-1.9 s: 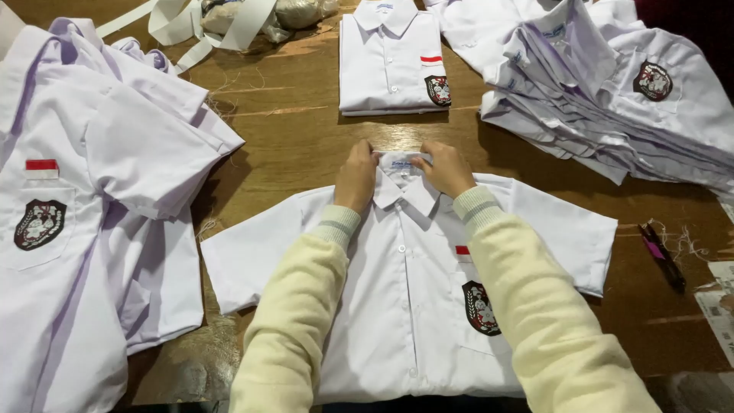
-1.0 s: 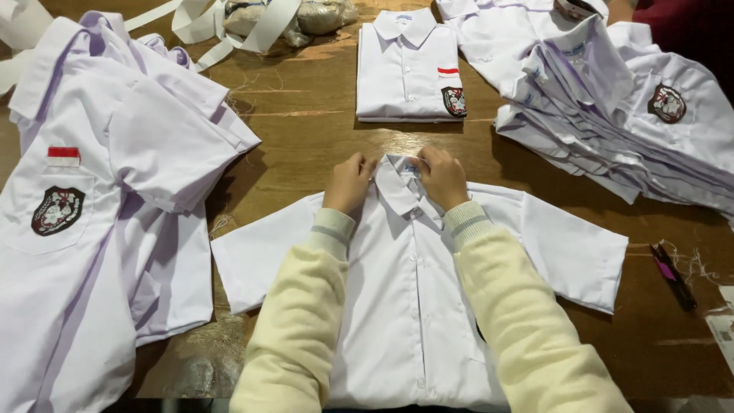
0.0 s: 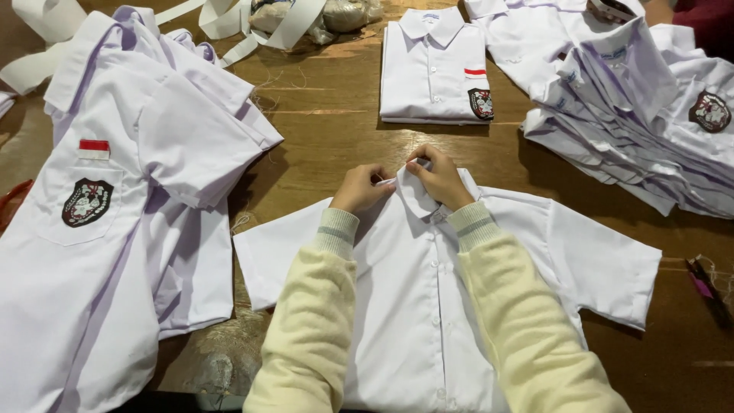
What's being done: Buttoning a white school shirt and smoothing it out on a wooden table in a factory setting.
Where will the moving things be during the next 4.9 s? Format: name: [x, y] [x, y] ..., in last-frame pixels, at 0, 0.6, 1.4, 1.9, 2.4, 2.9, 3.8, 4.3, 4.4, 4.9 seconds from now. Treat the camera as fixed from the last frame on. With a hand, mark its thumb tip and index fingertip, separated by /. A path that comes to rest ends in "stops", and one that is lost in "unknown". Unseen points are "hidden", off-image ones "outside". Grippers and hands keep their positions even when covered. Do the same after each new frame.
left hand: [395, 190]/[390, 182] [395, 187]/[389, 180] [398, 175]/[389, 174] [408, 183]/[411, 176] [428, 219]/[424, 199] [422, 220]/[426, 207] [434, 210]/[440, 198] [446, 207]/[437, 200] [448, 208]/[436, 197] [447, 211]/[432, 174]
right hand: [404, 164]/[408, 158] [406, 160]/[409, 155] [406, 162]/[418, 154] [427, 194]/[435, 182] [447, 220]/[438, 207] [439, 216]/[439, 205] [470, 179]/[478, 169] [464, 174]/[475, 181] [464, 171]/[476, 180] [442, 194]/[438, 169]

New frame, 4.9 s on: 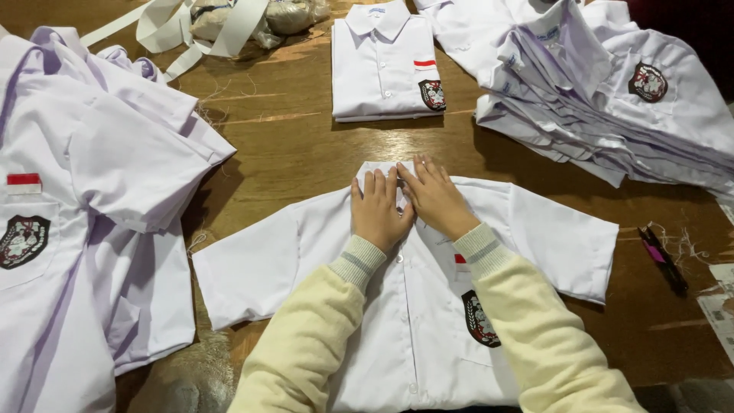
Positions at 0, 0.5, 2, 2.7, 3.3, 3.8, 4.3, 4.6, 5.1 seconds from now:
white short-sleeved school shirt: [405, 287] [405, 287] [417, 277] [414, 285] [415, 299] [414, 309] [415, 292] stops
left hand: [411, 206]/[393, 171] [409, 209]/[394, 173] [280, 181]/[263, 174] [289, 375]/[276, 403] outside [385, 321]/[379, 312] [402, 267]/[398, 258] [407, 271]/[403, 264] [417, 269]/[411, 267]
right hand: [404, 189]/[398, 165] [401, 191]/[395, 168] [507, 149]/[527, 134] [570, 344]/[581, 357] [571, 375]/[581, 383] [436, 303]/[442, 293] [416, 275]/[428, 273] [426, 265]/[424, 263] [424, 267]/[421, 261]

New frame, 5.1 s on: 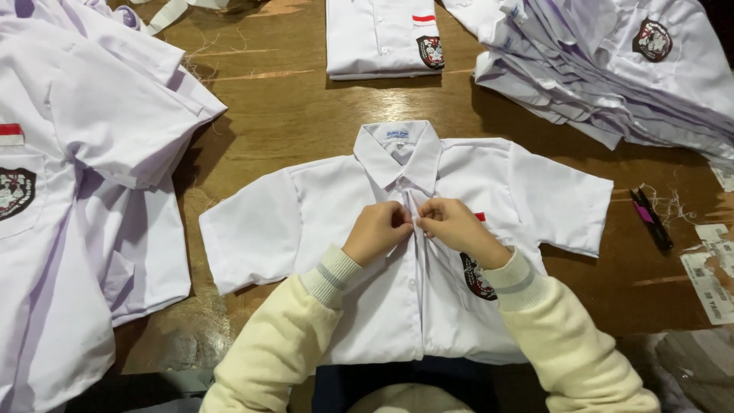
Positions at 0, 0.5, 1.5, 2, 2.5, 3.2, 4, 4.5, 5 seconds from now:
left hand: [413, 227]/[407, 225] [409, 229]/[406, 221] [404, 226]/[398, 219] [408, 226]/[402, 218] [409, 220]/[391, 213] [405, 219]/[387, 207] [405, 216]/[379, 202] [405, 217]/[382, 205] [420, 228]/[388, 208]

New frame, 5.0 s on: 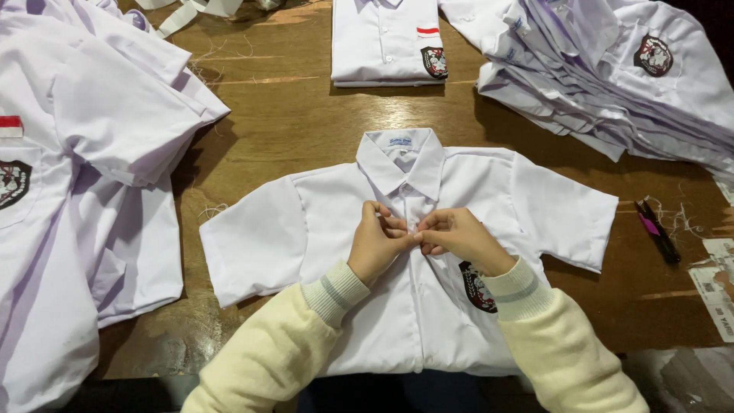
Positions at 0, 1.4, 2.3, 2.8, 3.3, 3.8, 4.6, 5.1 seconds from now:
left hand: [421, 236]/[388, 215] [407, 241]/[407, 225] [408, 235]/[397, 224] [417, 243]/[405, 225] [413, 247]/[407, 226] [410, 242]/[405, 230] [408, 233]/[391, 211] [416, 231]/[399, 209]
right hand: [415, 241]/[417, 233] [414, 228]/[417, 233] [416, 226]/[416, 232] [417, 226]/[418, 233] [419, 227]/[419, 232] [417, 227]/[417, 233] [419, 222]/[418, 229] [417, 218]/[420, 228]

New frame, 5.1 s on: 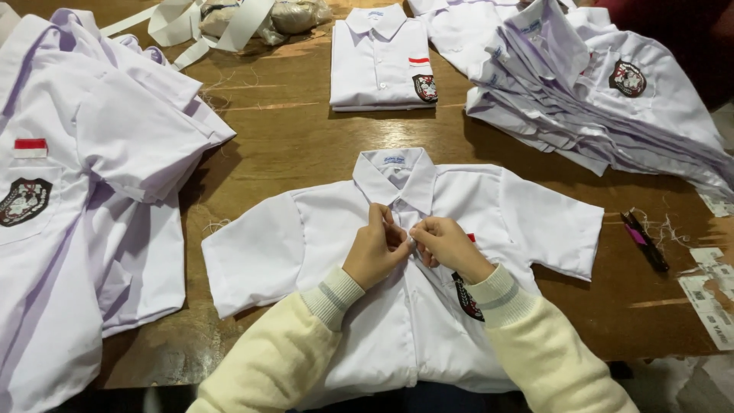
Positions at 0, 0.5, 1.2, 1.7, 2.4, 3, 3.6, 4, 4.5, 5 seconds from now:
right hand: [411, 232]/[414, 242] [410, 233]/[412, 245] [411, 234]/[410, 243] [410, 235]/[411, 244] [411, 242]/[410, 243] [410, 241]/[409, 242] [411, 249]/[410, 247] [405, 249]/[412, 248] [412, 247]/[413, 250] [409, 244]/[411, 248]

